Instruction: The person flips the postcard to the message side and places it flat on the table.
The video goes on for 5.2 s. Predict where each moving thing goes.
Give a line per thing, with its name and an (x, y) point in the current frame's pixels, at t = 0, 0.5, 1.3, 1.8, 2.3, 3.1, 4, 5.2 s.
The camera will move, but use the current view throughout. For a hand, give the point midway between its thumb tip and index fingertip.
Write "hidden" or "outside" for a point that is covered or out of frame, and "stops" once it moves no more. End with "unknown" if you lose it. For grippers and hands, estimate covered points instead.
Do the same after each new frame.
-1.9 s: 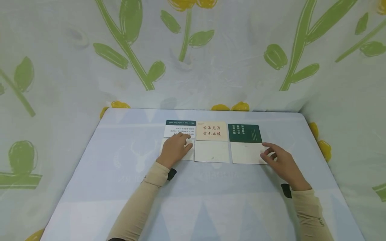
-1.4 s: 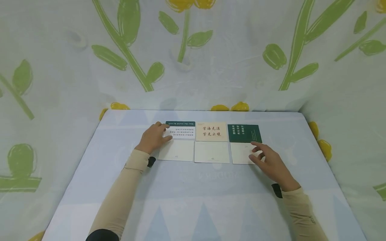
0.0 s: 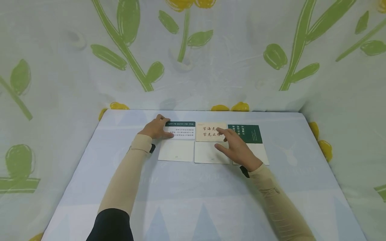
right hand: (215, 138) (200, 132) (187, 127) (187, 128) (187, 127) (191, 121) (191, 127) (187, 130)

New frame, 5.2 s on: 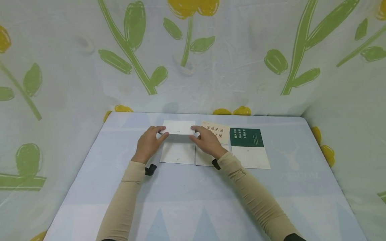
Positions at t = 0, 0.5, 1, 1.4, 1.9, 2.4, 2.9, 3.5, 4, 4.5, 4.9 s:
left hand: (165, 132) (166, 136) (168, 136) (168, 136) (169, 137) (169, 137) (168, 137) (167, 136) (186, 130) (198, 128) (206, 125)
right hand: (189, 133) (188, 138) (189, 137) (189, 137) (190, 138) (190, 138) (190, 137) (211, 137) (230, 135) stops

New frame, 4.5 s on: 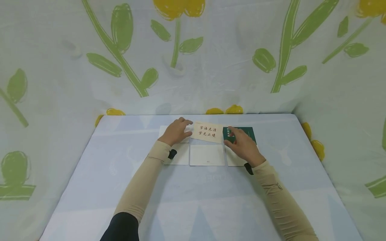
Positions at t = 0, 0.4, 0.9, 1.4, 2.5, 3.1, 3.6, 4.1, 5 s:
left hand: (191, 128) (198, 125) (199, 126) (199, 126) (197, 127) (196, 126) (193, 127) (192, 129) (194, 131)
right hand: (225, 135) (225, 133) (219, 131) (216, 130) (215, 130) (216, 127) (219, 127) (217, 132) (218, 132)

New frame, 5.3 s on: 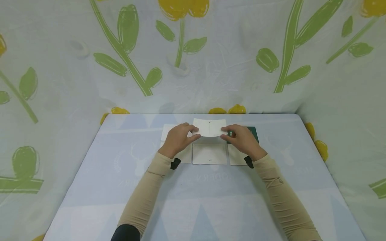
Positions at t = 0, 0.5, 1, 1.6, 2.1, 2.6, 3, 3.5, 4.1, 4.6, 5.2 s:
left hand: (198, 134) (198, 140) (199, 143) (199, 142) (199, 141) (199, 140) (199, 140) (199, 140) (200, 137) (207, 135) (222, 134)
right hand: (221, 135) (221, 140) (220, 142) (220, 141) (219, 141) (219, 140) (219, 140) (220, 141) (226, 136) (234, 134) (258, 136)

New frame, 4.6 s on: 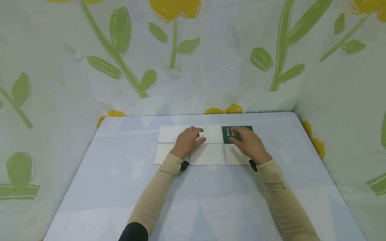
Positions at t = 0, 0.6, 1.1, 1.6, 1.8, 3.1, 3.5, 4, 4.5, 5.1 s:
left hand: (203, 135) (218, 134) (227, 131) (230, 131) (229, 132) (229, 134) (228, 134) (230, 132) stops
right hand: (230, 134) (254, 135) (269, 137) (271, 137) (268, 137) (249, 133) (249, 133) (250, 132) (253, 129) (255, 133)

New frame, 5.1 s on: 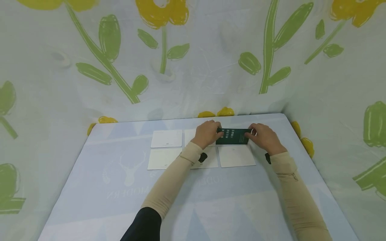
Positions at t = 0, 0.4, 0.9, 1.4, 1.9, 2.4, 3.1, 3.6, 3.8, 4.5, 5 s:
left hand: (221, 132) (224, 136) (223, 135) (223, 141) stops
right hand: (247, 135) (247, 137) (247, 135) (247, 139) (248, 144) (247, 145) (246, 143) stops

